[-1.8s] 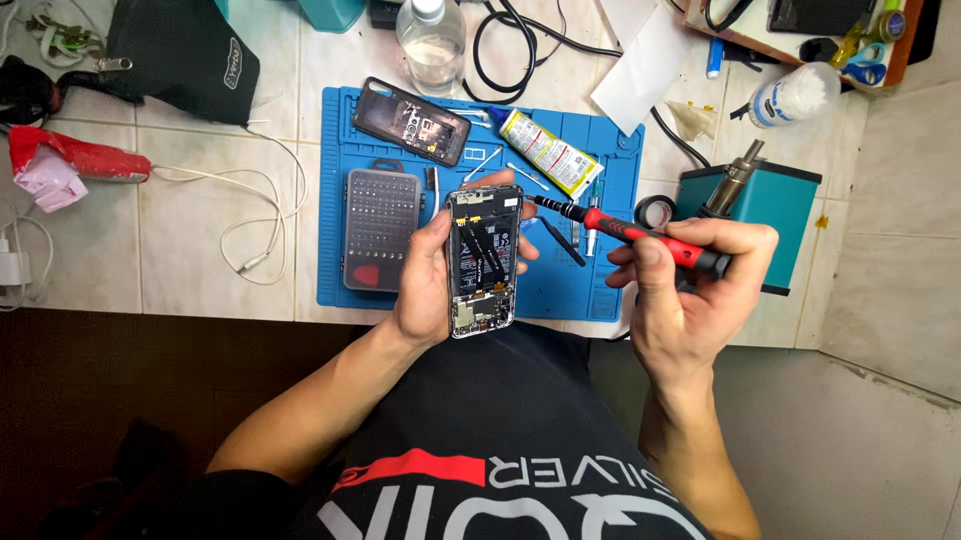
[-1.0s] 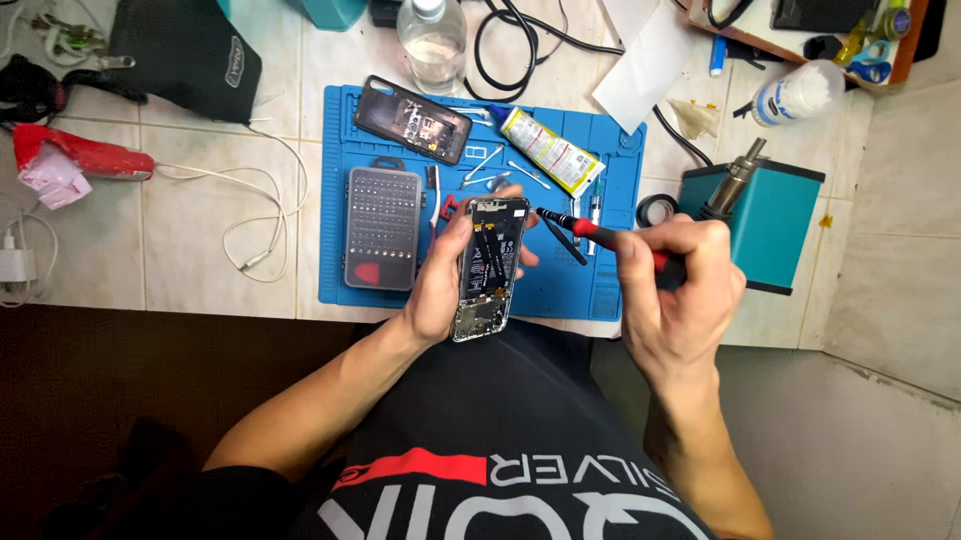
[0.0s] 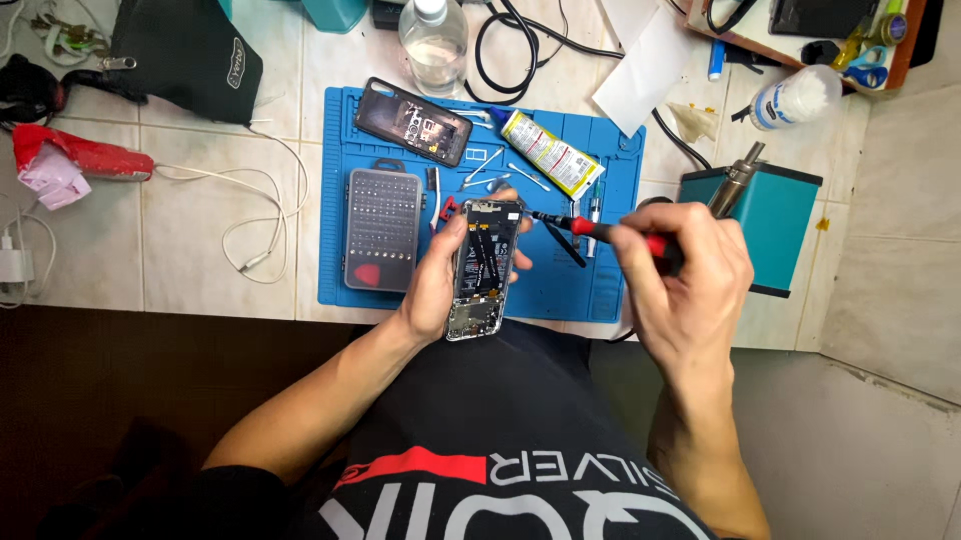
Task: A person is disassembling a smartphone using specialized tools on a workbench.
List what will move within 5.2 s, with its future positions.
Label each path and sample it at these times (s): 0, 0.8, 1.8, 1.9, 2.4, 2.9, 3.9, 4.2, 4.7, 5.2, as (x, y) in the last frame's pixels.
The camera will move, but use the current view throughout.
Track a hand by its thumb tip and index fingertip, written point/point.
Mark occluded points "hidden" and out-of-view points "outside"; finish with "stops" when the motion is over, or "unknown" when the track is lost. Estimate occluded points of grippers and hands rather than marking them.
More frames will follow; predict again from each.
opened smartphone with exposed internals: (483, 270) (481, 271) (481, 266) (483, 266) (484, 264) (483, 263) (486, 258) (486, 257) (491, 258) (497, 255)
red and black precision screwdriver: (613, 234) (612, 236) (608, 224) (609, 224) (611, 224) (611, 223) (614, 221) (617, 221) (637, 217) (617, 217)
left hand: (460, 217)/(513, 197) (459, 215)/(512, 197) (460, 213)/(511, 194) (460, 213)/(510, 196) (462, 210)/(514, 195) (460, 208)/(512, 192) (462, 208)/(513, 186) (461, 207)/(512, 185) (474, 213)/(486, 200) (508, 243)/(483, 198)
right hand: (604, 240)/(633, 224) (608, 261)/(661, 206) (611, 238)/(637, 213) (620, 234)/(637, 214) (616, 229)/(645, 209) (614, 237)/(643, 204) (634, 217)/(646, 215) (642, 217)/(652, 214) (688, 217)/(685, 216) (648, 230)/(645, 218)

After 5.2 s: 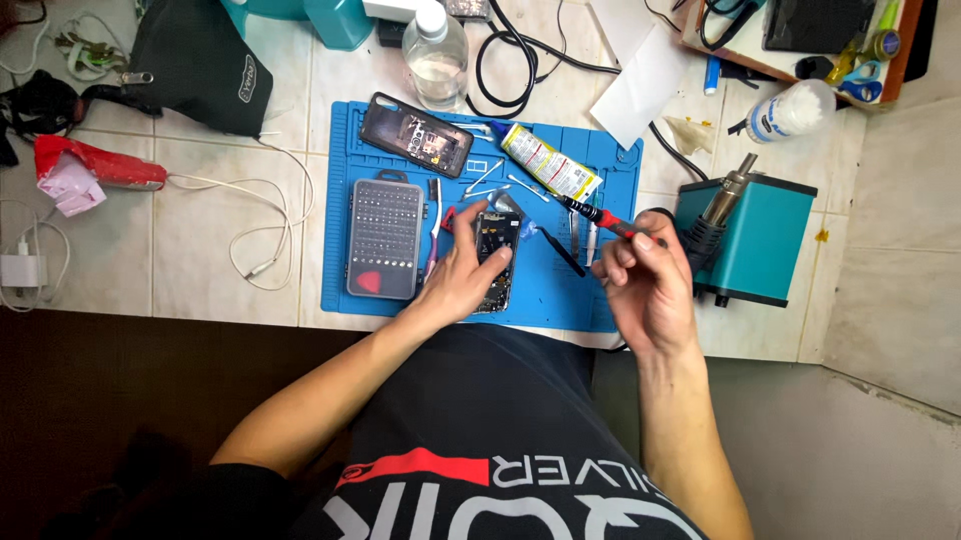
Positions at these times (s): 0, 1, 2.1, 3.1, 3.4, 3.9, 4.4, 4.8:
red and black precision screwdriver: (613, 224) (561, 241) (512, 248) (489, 245) (495, 236) (495, 232) (495, 233) (482, 232)
black curved tweezers: (562, 252) (562, 252) (558, 250) (580, 232) (573, 222) (566, 222) (562, 223) (570, 215)
left hand: (506, 249)/(482, 206) (531, 266)/(522, 229) (517, 258)/(509, 242) (493, 255)/(491, 236) (496, 247)/(496, 227) (498, 243)/(497, 222) (497, 244)/(496, 224) (485, 241)/(483, 221)
right hand: (642, 235)/(640, 225) (585, 241)/(554, 260) (558, 265)/(570, 253) (587, 238)/(584, 233) (576, 229)/(577, 219) (566, 224)/(568, 216) (566, 225)/(567, 218) (576, 219)/(576, 214)

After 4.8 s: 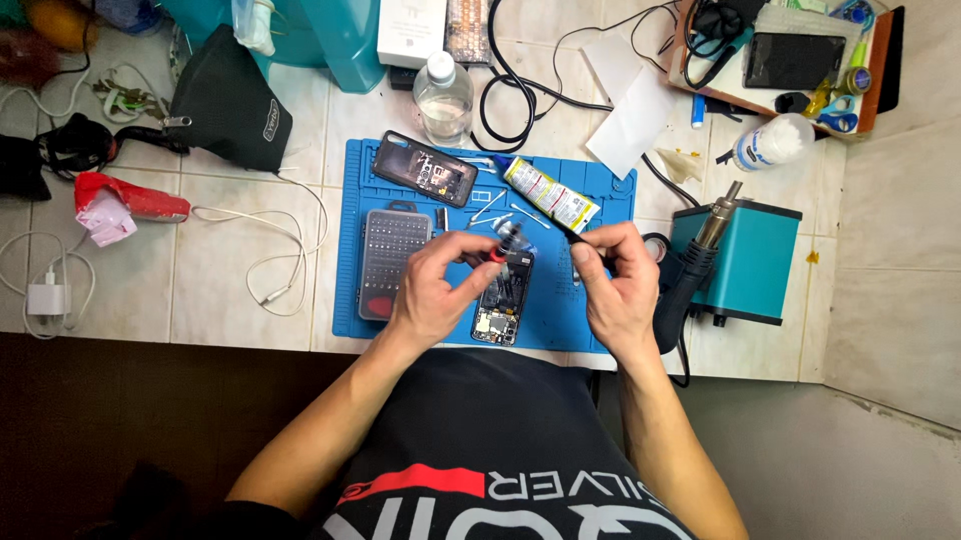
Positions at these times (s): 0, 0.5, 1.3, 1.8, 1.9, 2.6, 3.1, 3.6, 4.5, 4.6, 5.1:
opened smartphone with exposed internals: (503, 297) (503, 297) (503, 297) (503, 297) (503, 297) (503, 297) (504, 295) (503, 296) (497, 292) (493, 290) (488, 284)
red and black precision screwdriver: (494, 256) (420, 250) (424, 251) (426, 250) (427, 249) (512, 292) (586, 280) (562, 281) (591, 267) (604, 263) (626, 255)
black curved tweezers: (577, 240) (497, 241) (477, 251) (526, 252) (534, 252) (563, 268) stops
left hand: (497, 265)/(495, 247) (421, 251)/(423, 241) (424, 248)/(424, 239) (425, 247)/(427, 239) (427, 247)/(427, 239) (508, 279)/(510, 268) (503, 292)/(494, 262) (493, 288)/(483, 262) (460, 228)/(527, 221) (454, 227)/(519, 219) (452, 222)/(513, 213)
right hand: (581, 244)/(582, 239) (512, 250)/(520, 247) (488, 256)/(496, 251) (536, 257)/(543, 251) (545, 256)/(550, 250) (513, 309)/(519, 298) (556, 296)/(559, 287) (525, 297)/(535, 287) (539, 279)/(569, 286) (564, 267)/(583, 273) (631, 259)/(651, 249)

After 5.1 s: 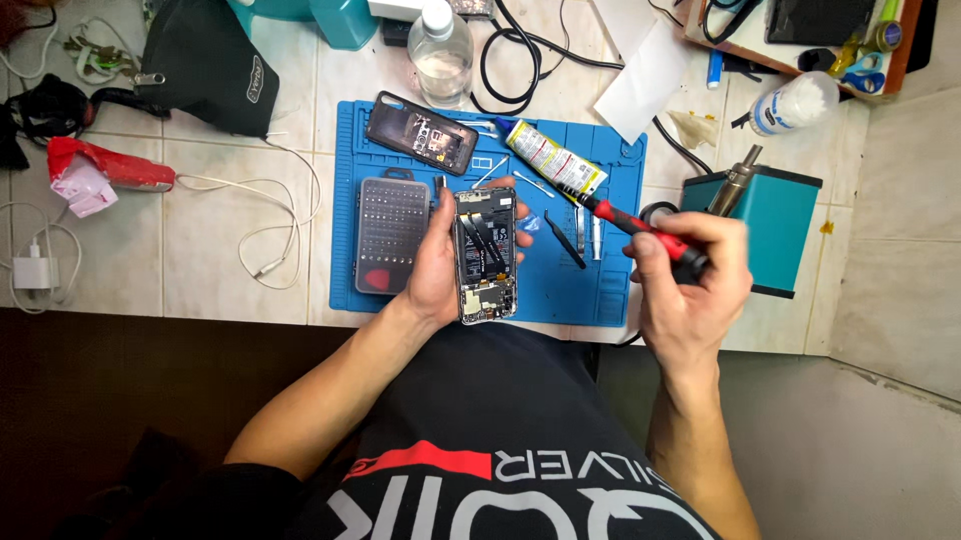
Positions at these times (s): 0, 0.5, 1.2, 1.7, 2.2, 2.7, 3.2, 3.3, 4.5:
red and black precision screwdriver: (632, 226) (603, 235) (580, 234) (585, 229) (579, 228) (584, 227) (579, 226) (581, 229) (588, 233)
left hand: (447, 191)/(512, 181) (450, 193)/(512, 183) (462, 205)/(505, 188) (442, 194)/(500, 181) (453, 208)/(500, 188) (451, 201)/(503, 189) stops
right hand: (637, 230)/(659, 219) (622, 225)/(634, 229) (595, 223)/(600, 230) (599, 228)/(625, 225) (583, 216)/(596, 215) (580, 227)/(591, 213) (574, 237)/(591, 198) (574, 231)/(590, 201) (591, 241)/(606, 209)

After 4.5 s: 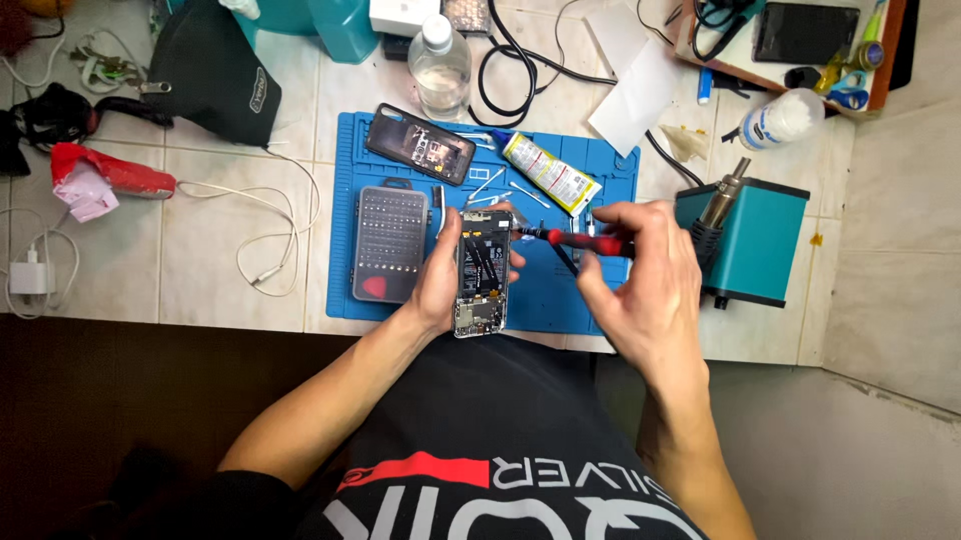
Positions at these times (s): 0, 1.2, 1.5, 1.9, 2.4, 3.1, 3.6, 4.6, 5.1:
opened smartphone with exposed internals: (482, 273) (481, 272) (483, 270) (486, 271) (487, 272) (497, 274) stops
red and black precision screwdriver: (583, 241) (583, 240) (609, 243) (603, 247) (602, 244) (630, 234) (608, 226) (542, 245) (508, 232)
left hand: (452, 210)/(509, 206) (453, 210)/(507, 208) (454, 208)/(511, 206) (460, 211)/(516, 208) (461, 211)/(516, 206) (488, 222)/(508, 217) (522, 258)/(499, 214) (546, 261)/(544, 238) (513, 245)/(506, 231)
right hand: (585, 250)/(599, 218) (583, 252)/(602, 221) (619, 244)/(636, 229) (609, 244)/(626, 230) (608, 241)/(625, 229) (663, 231)/(666, 224) (625, 243)/(620, 227) (566, 241)/(528, 268) (548, 262)/(565, 245)

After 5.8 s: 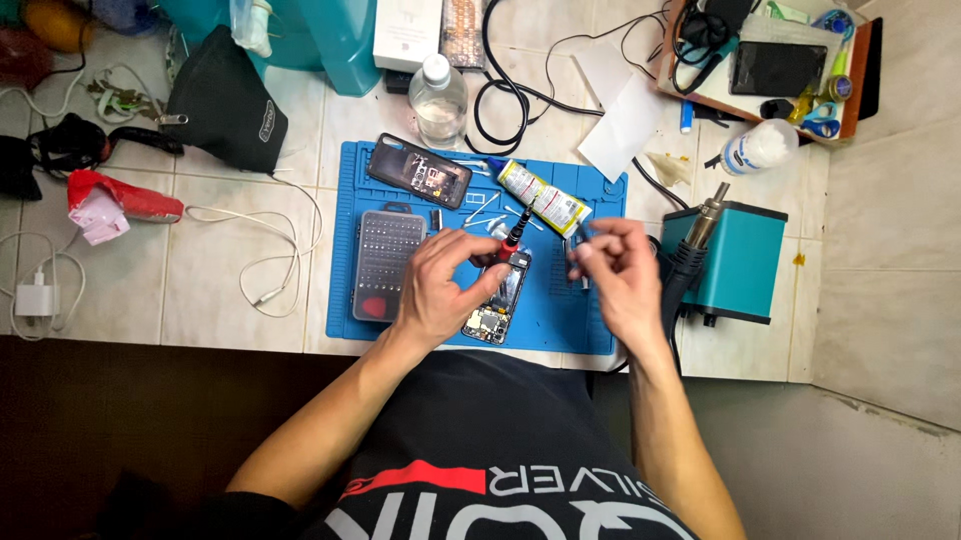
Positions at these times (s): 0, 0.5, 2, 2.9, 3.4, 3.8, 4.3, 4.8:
red and black precision screwdriver: (505, 251) (504, 251) (466, 243) (423, 241) (435, 243) (465, 265) (531, 296) (562, 278)
black curved tweezers: (587, 240) (596, 235) (568, 229) (488, 250) (556, 254) (554, 276) stops
left hand: (508, 269)/(501, 254) (502, 268)/(500, 250) (471, 261)/(468, 246) (423, 250)/(424, 245) (436, 250)/(433, 246) (475, 277)/(468, 268) (510, 313)/(507, 293) (499, 303)/(478, 270)
right hand: (580, 251)/(589, 231) (606, 232)/(577, 236) (563, 229)/(560, 227) (489, 255)/(496, 252) (566, 259)/(565, 249) (536, 291)/(546, 279) (522, 321)/(530, 325) (549, 302)/(568, 313)

